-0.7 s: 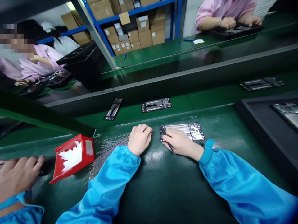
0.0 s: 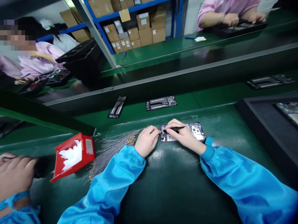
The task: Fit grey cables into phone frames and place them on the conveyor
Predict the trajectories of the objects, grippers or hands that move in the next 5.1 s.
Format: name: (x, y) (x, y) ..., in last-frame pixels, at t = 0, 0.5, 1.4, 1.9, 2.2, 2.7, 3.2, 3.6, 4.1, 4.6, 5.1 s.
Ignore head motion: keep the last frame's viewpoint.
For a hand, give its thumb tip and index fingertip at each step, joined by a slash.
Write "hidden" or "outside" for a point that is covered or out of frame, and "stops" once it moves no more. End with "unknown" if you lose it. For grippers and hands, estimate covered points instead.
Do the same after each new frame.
black tweezers: (176, 128) (175, 128) (173, 129) (173, 128) (173, 128) (173, 128) (169, 135) (171, 129) stops
right hand: (167, 130)/(165, 131) (167, 131)/(166, 131) (166, 132)/(165, 132) (166, 132)/(165, 132) (166, 132)/(165, 132) (166, 132)/(165, 132) (164, 136)/(163, 137) (165, 132)/(163, 132) stops

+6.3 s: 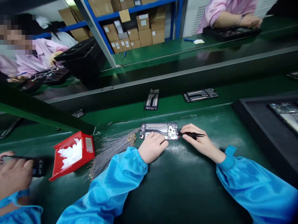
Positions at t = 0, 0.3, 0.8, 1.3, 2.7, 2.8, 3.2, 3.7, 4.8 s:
black tweezers: (192, 134) (191, 135) (190, 134) (189, 133) (178, 134) (177, 133) (178, 133) (178, 133) (176, 130)
left hand: (166, 143)/(164, 145) (167, 141)/(166, 143) (168, 140)/(167, 141) (169, 140)/(167, 142) (168, 138)/(169, 138) (168, 141)/(171, 139) (168, 140)/(171, 138) (169, 144)/(172, 142) (162, 140)/(168, 140)
right hand: (184, 135)/(182, 134) (182, 136)/(179, 134) (180, 136)/(180, 136) (180, 137)/(179, 137) (175, 138)/(170, 132) (175, 137)/(170, 132) (175, 138)/(170, 132) stops

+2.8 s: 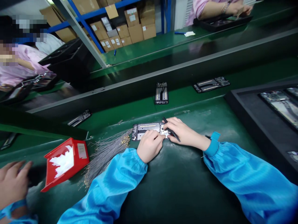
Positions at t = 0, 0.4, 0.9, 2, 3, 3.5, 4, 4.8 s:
black tweezers: (171, 131) (172, 130) (172, 131) (170, 128) (166, 126) (163, 127) (163, 128) (161, 126)
left hand: (163, 139)/(165, 137) (162, 138)/(165, 136) (164, 143)/(167, 140) (156, 139)/(163, 139) (155, 138)/(160, 140) stops
right hand: (169, 135)/(164, 130) (169, 136)/(164, 130) (169, 135)/(164, 130) (167, 136)/(164, 129) (163, 137)/(162, 127) (162, 135)/(160, 129) (161, 136)/(160, 128) (160, 137)/(159, 128)

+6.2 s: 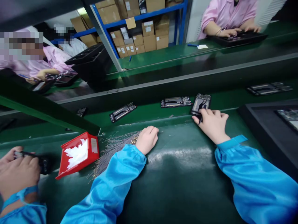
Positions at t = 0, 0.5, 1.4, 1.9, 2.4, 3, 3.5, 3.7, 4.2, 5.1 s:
black phone frame: (201, 106) (187, 135) (186, 133) (186, 134) (187, 134) (176, 135) (171, 135) stops
black tweezers: (197, 115) (174, 142) (178, 133) (179, 133) (177, 140) (206, 130) (197, 141) (199, 141) (198, 140) (195, 148)
left hand: (155, 133)/(157, 133) (161, 136)/(161, 137) (163, 141)/(162, 144) (164, 141)/(162, 144) (164, 141)/(162, 144) (171, 151)/(168, 151) (173, 146)/(171, 147) stops
right hand: (196, 117)/(201, 114) (174, 142)/(167, 138) (171, 137)/(170, 137) (171, 137)/(170, 137) (171, 142)/(169, 142) (199, 134)/(198, 135) (187, 143)/(188, 143) (187, 144)/(191, 146) (186, 144)/(186, 144) (185, 148)/(184, 149)

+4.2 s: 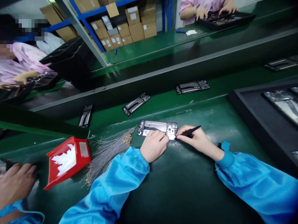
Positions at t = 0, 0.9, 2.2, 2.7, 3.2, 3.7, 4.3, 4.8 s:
black tweezers: (189, 131) (186, 140) (178, 133) (175, 130) (175, 128) (174, 128) stops
left hand: (167, 141)/(165, 142) (166, 141)/(165, 142) (166, 142)/(172, 142) (166, 143)/(171, 141) (160, 139)/(167, 140) stops
right hand: (178, 137)/(178, 137) (177, 141)/(176, 142) (177, 137)/(171, 133) (175, 136)/(169, 130) (174, 137)/(170, 129) (173, 137)/(169, 129) (172, 137)/(169, 129) (169, 137)/(168, 128)

